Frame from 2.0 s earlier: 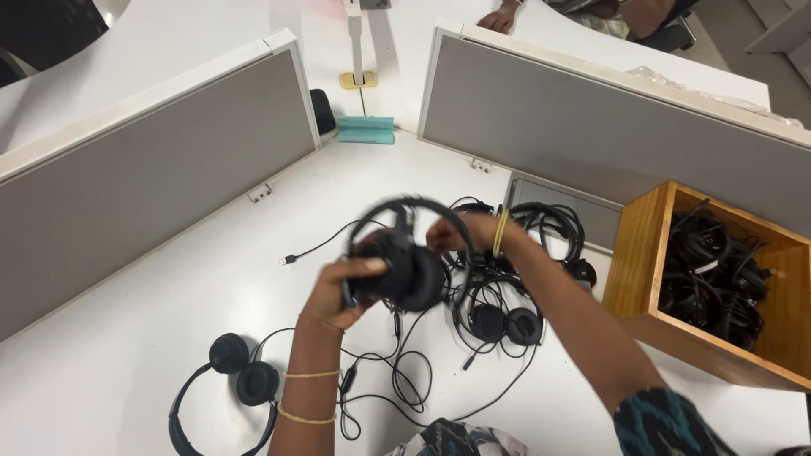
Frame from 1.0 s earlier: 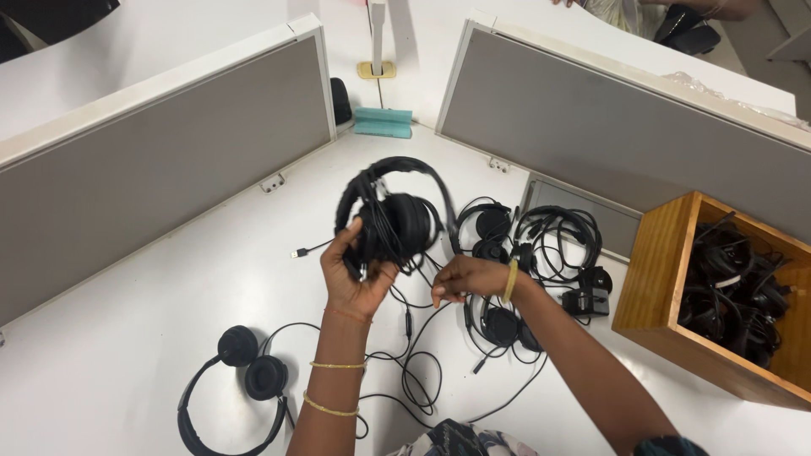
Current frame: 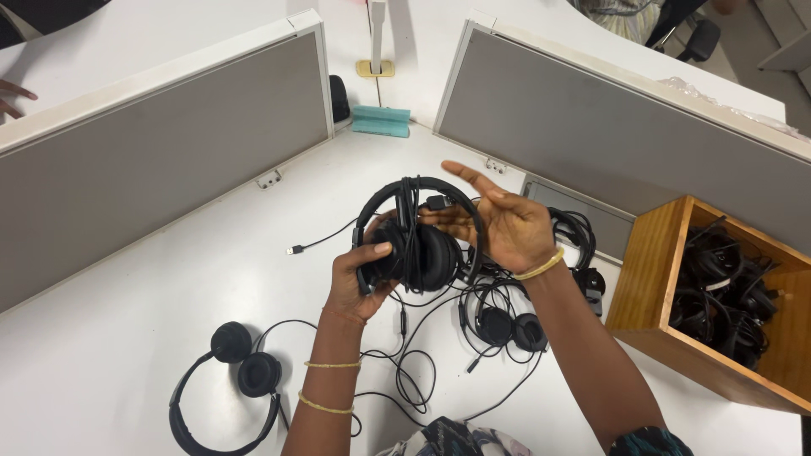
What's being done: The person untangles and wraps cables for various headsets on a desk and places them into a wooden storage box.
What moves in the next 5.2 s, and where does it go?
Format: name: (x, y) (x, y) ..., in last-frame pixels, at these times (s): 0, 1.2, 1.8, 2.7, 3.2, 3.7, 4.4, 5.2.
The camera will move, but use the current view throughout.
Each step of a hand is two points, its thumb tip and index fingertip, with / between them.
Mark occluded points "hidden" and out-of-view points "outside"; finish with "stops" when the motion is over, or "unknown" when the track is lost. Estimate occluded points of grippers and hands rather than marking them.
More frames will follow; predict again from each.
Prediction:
black headset with wrapped cable: (418, 241) (401, 212) (406, 214) (471, 244) (636, 233) (753, 307) (758, 294) (754, 317)
left hand: (386, 245)/(401, 215) (393, 240)/(385, 192) (351, 195)/(361, 216) (413, 214)/(432, 224) (579, 212)/(584, 213) (720, 304)/(712, 268) (692, 288)/(701, 275) (410, 292)/(399, 273)
right hand: (485, 204)/(446, 171) (416, 237)/(449, 169) (416, 234)/(422, 176) (479, 237)/(474, 218) (645, 238)/(640, 218) (789, 316)/(775, 306) (765, 308)/(786, 300) (432, 281)/(442, 252)

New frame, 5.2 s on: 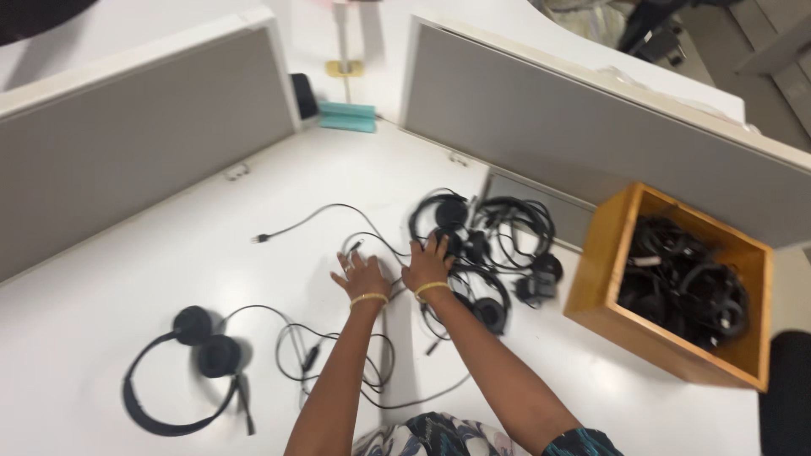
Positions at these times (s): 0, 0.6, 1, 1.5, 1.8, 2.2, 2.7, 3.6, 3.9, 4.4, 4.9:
black headset with boom microphone: (440, 220) (421, 234) (382, 258) (385, 255) (379, 254) (389, 250) (375, 262) (424, 199) (401, 192) (396, 192) (392, 197)
left hand: (384, 282)/(374, 263) (376, 287)/(370, 267) (376, 279)/(350, 256) (367, 279)/(347, 257) (358, 271)/(348, 249) (366, 246)/(371, 197) (326, 225)/(336, 211) (376, 205)/(407, 200) (377, 202)/(382, 198) (384, 204)/(369, 195) (351, 197)/(369, 188)
right hand: (405, 271)/(415, 242) (404, 268)/(397, 249) (409, 240)/(400, 225) (533, 208)/(528, 213) (552, 226)/(558, 219) (443, 215)/(442, 212) (410, 253)/(417, 245) (459, 197)/(458, 184) (445, 191)/(447, 170) (438, 203)/(446, 176) (430, 207)/(415, 175)

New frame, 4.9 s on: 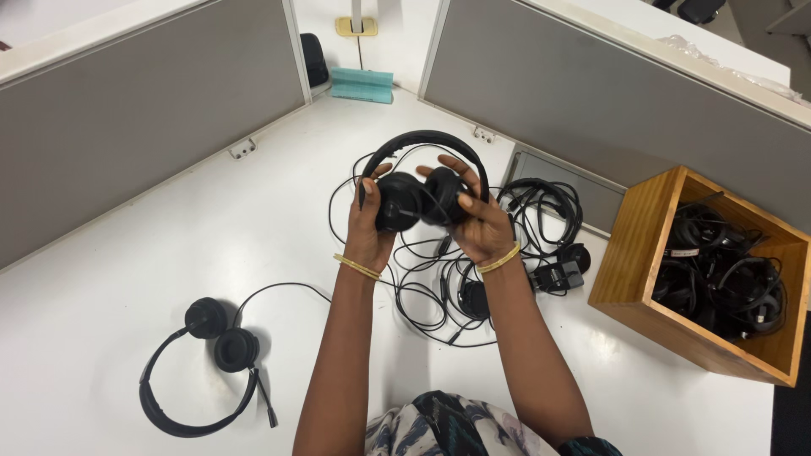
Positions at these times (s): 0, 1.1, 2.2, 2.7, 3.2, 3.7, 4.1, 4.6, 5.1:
black headset with boom microphone: (422, 184) (427, 174) (430, 158) (426, 167) (424, 175) (460, 175) (459, 180) (452, 171) (411, 177)
left hand: (371, 181)/(388, 169) (410, 187)/(390, 181) (444, 201)/(371, 138) (415, 209)/(357, 135) (423, 216)/(363, 134) (435, 197)/(402, 152) (450, 230)/(432, 175) (428, 226)/(407, 135) (395, 198)/(401, 149)
right hand: (462, 195)/(442, 156) (452, 201)/(451, 161) (449, 197)/(454, 175) (444, 214)/(448, 194) (467, 229)/(493, 144) (461, 188)/(484, 166) (465, 180)/(486, 160) (425, 206)/(506, 144) (462, 200)/(514, 126)

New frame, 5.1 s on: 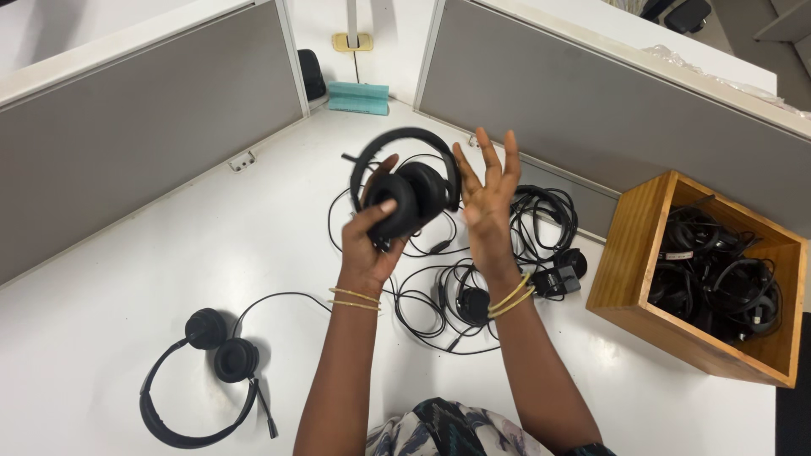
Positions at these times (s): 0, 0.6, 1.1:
black headset with boom microphone: (405, 187) (366, 216) (410, 225)
left hand: (390, 208)/(396, 160) (335, 245)/(371, 194) (414, 252)/(380, 180)
right hand: (455, 209)/(505, 136) (474, 204)/(474, 202) (440, 179)/(439, 176)

